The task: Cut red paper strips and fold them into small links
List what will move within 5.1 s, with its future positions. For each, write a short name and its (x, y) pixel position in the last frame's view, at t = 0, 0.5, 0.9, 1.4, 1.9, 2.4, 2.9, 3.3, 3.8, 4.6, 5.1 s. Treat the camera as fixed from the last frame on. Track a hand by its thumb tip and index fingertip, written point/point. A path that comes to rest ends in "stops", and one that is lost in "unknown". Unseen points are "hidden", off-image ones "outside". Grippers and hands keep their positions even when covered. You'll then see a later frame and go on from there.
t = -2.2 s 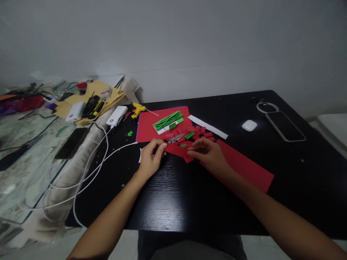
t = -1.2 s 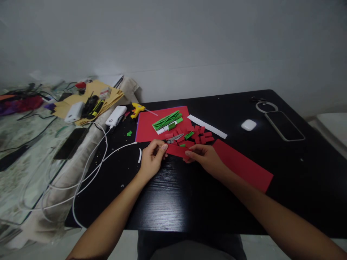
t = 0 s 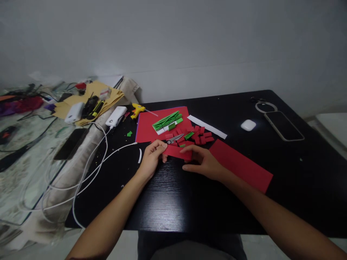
red paper strip: (177, 152) (177, 153) (179, 153) (179, 153) (186, 165) (186, 166) (186, 166) (174, 152) stops
left hand: (168, 144)/(166, 150) (171, 146)/(167, 154) (173, 149)/(172, 147) (172, 149)/(171, 144) (180, 157)/(180, 151) (180, 155)/(179, 151) (181, 155)/(180, 154) (165, 143)/(165, 145) stops
right hand: (183, 166)/(181, 154) (186, 157)/(184, 157) (185, 153)/(186, 152) (185, 153)/(186, 149) (183, 157)/(181, 155) (184, 157)/(181, 153) (184, 157)/(181, 155) (183, 158)/(186, 154) (183, 157)/(187, 157) (183, 155)/(189, 151) (181, 159)/(182, 160)

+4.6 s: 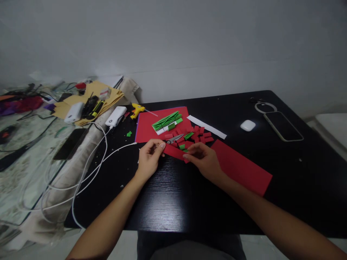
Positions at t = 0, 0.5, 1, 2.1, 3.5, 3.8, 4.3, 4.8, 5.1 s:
red paper strip: (175, 152) (175, 153) (173, 153) (174, 155) (176, 155) (177, 149) (180, 152) (180, 155) (184, 166)
left hand: (166, 144)/(165, 145) (167, 144)/(165, 146) (163, 143)/(162, 148) (168, 148)/(163, 154) (169, 149)/(166, 156) (167, 144)/(169, 149) (175, 149)/(172, 152) (175, 151)/(172, 146) (178, 154)/(177, 151)
right hand: (183, 155)/(188, 151) (181, 159)/(182, 160) (183, 157)/(182, 155) (186, 161)/(182, 162) (188, 157)/(185, 155) (188, 150)/(192, 150) (186, 151)/(187, 148) (181, 160)/(183, 156) (182, 160)/(181, 153)

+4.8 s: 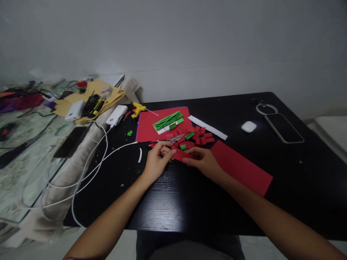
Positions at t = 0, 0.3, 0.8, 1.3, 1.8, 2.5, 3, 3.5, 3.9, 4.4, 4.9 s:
red paper strip: (181, 155) (184, 166) (185, 165) (185, 165) (185, 168) (174, 159) (175, 160) (174, 157) (177, 149) stops
left hand: (176, 151)/(173, 146) (179, 154)/(178, 151) (180, 155)/(180, 151) (181, 156)/(180, 152) (182, 156)/(180, 158) (170, 145)/(169, 148) (172, 146)/(171, 149) (170, 144)/(169, 147) stops
right hand: (182, 160)/(184, 156) (183, 160)/(182, 153) (185, 157)/(181, 152) (185, 158)/(181, 153) (183, 160)/(183, 157) (181, 161)/(181, 166) (176, 164)/(181, 173) (178, 162)/(184, 170) (189, 148)/(193, 154) (193, 143)/(192, 150) (188, 148)/(189, 151)

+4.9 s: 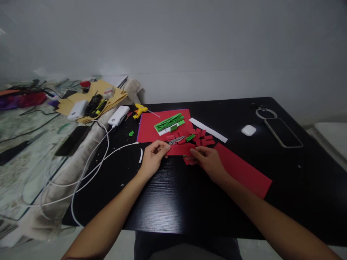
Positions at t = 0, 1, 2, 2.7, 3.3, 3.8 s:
red paper strip: (180, 150) (177, 176) (180, 173) (182, 166) (187, 161) (178, 174)
left hand: (172, 146)/(169, 148) (179, 158)/(177, 163) (182, 157)/(179, 162) (188, 170)/(179, 173) (188, 173)/(184, 176) (184, 162)/(182, 168)
right hand: (189, 149)/(190, 152) (181, 161)/(182, 165) (183, 158)/(184, 162) (186, 154)/(186, 156) (193, 147)/(193, 148) (184, 160)/(186, 161)

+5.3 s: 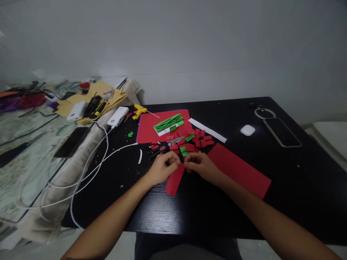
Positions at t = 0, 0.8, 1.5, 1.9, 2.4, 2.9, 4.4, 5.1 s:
red paper strip: (175, 179) (173, 178) (174, 177) (180, 173) (187, 174) (185, 173) stops
right hand: (185, 165)/(186, 167) (185, 165)/(186, 166) (180, 163)/(185, 163) (181, 161)/(184, 162) (183, 160)/(184, 158) (183, 160)/(182, 159) stops

